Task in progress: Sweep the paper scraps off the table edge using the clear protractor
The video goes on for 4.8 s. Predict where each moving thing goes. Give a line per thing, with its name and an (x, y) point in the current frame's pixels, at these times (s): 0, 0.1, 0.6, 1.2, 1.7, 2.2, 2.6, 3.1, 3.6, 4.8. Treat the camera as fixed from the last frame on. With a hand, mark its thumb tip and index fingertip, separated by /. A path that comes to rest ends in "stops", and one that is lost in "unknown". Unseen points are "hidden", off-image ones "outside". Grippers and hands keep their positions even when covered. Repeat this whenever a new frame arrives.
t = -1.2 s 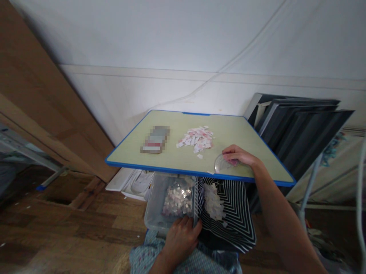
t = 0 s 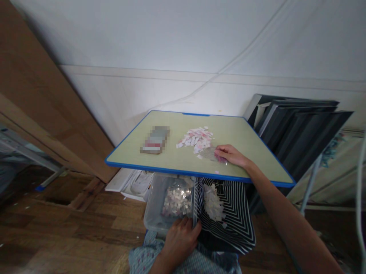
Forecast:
clear plastic protractor: (213, 155) (211, 155) (215, 155) (223, 164) (227, 162) (227, 160) (221, 144) (221, 147) (221, 148) (217, 148)
white paper scrap: (200, 157) (200, 157) (205, 162) (210, 174) hidden hidden hidden hidden hidden hidden
right hand: (214, 152)/(219, 159) (213, 153)/(221, 160) (216, 152)/(223, 158) (221, 159)/(230, 162) (225, 158)/(234, 162) (226, 155)/(235, 160) (222, 142)/(226, 149) (222, 143)/(226, 148) (221, 144)/(226, 150) (220, 145)/(225, 151)

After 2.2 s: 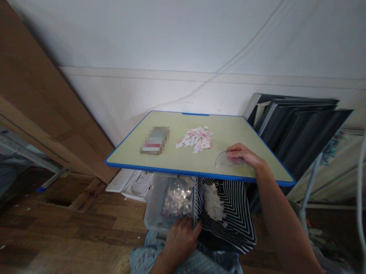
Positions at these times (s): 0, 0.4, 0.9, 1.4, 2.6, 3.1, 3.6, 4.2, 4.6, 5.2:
clear plastic protractor: (227, 160) (220, 144) (221, 146) (220, 148) (217, 148) (219, 148) (222, 149) (222, 147) (221, 147) (218, 154)
right hand: (226, 154)/(235, 160) (222, 142)/(226, 148) (222, 143)/(226, 148) (221, 144)/(226, 149) (220, 145)/(224, 151) (222, 144)/(226, 150) (225, 145)/(229, 151) (225, 144)/(230, 151) (222, 144)/(228, 151) (220, 150)/(229, 157)

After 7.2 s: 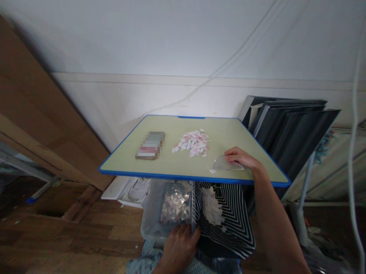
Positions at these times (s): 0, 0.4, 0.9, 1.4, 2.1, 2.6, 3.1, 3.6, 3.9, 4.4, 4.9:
clear plastic protractor: (225, 164) (226, 168) (216, 161) (206, 163) (190, 169) (193, 168) (192, 169) (193, 172) (194, 167) (190, 183) (189, 183)
white paper scrap: (212, 171) (214, 181) hidden hidden hidden hidden hidden hidden hidden hidden hidden
right hand: (224, 160)/(234, 163) (224, 164)/(233, 166) (217, 157)/(226, 163) (207, 160)/(217, 165) (191, 166)/(201, 171) (195, 164)/(205, 171) (194, 166)/(204, 172) (194, 170)/(206, 173) (200, 165)/(203, 175) (197, 181)/(200, 185) (195, 183)/(200, 187)

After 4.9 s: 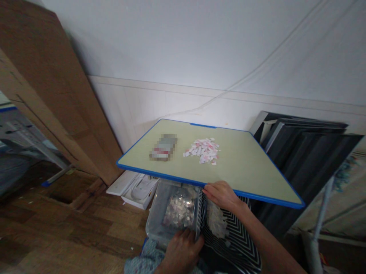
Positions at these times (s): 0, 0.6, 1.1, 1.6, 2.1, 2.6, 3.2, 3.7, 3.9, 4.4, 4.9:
clear plastic protractor: (198, 188) (212, 175) (199, 188) (197, 188) (228, 158) (223, 164) (225, 167) (227, 169) (226, 169) (228, 174) (227, 174)
white paper scrap: hidden (214, 163) (214, 163) (214, 163) (214, 163) (214, 171) (217, 175) (217, 175) (216, 176) (220, 183) (220, 183)
right hand: (204, 189)/(207, 194) (218, 173)/(217, 179) (204, 193)/(205, 197) (204, 192)/(205, 195) (231, 154)/(234, 160) (226, 159)/(230, 165) (225, 161)/(231, 167) (226, 164)/(231, 168) (226, 164)/(230, 169) (226, 169)/(233, 174) (227, 169)/(233, 174)

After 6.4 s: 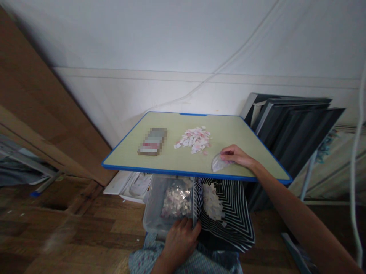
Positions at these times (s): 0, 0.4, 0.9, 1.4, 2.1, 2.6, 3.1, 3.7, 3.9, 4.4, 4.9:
clear plastic protractor: (221, 162) (216, 157) (216, 149) (205, 155) (197, 157) (202, 149) (202, 151) (205, 150) (199, 154) (207, 151) (208, 155)
pink paper scrap: (205, 153) (205, 153) (205, 153) (195, 159) (185, 163) stops
right hand: (219, 158)/(225, 162) (215, 154)/(221, 159) (218, 146)/(223, 153) (209, 154)/(217, 160) (200, 155)/(210, 159) (205, 148)/(212, 154) (205, 150)/(212, 155) (207, 149)/(215, 155) (202, 152)/(211, 157) (209, 149)/(217, 156) (211, 153)/(219, 158)

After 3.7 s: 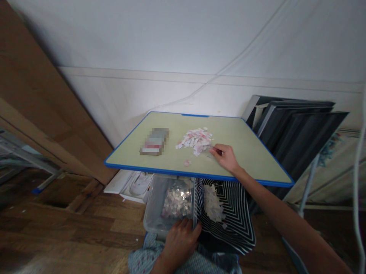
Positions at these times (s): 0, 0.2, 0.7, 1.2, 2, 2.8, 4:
clear plastic protractor: (207, 151) (201, 155) (209, 152) (210, 156) (213, 157) (209, 153) (219, 162)
white paper scrap: (196, 153) (197, 153) (196, 154) (197, 157) (203, 161) (202, 162) (207, 169)
right hand: (209, 150)/(217, 157) (204, 153)/(213, 159) (211, 151)/(219, 157) (213, 154)/(221, 160) (213, 152)/(221, 158) (211, 151)/(218, 158) (217, 157)/(225, 161)

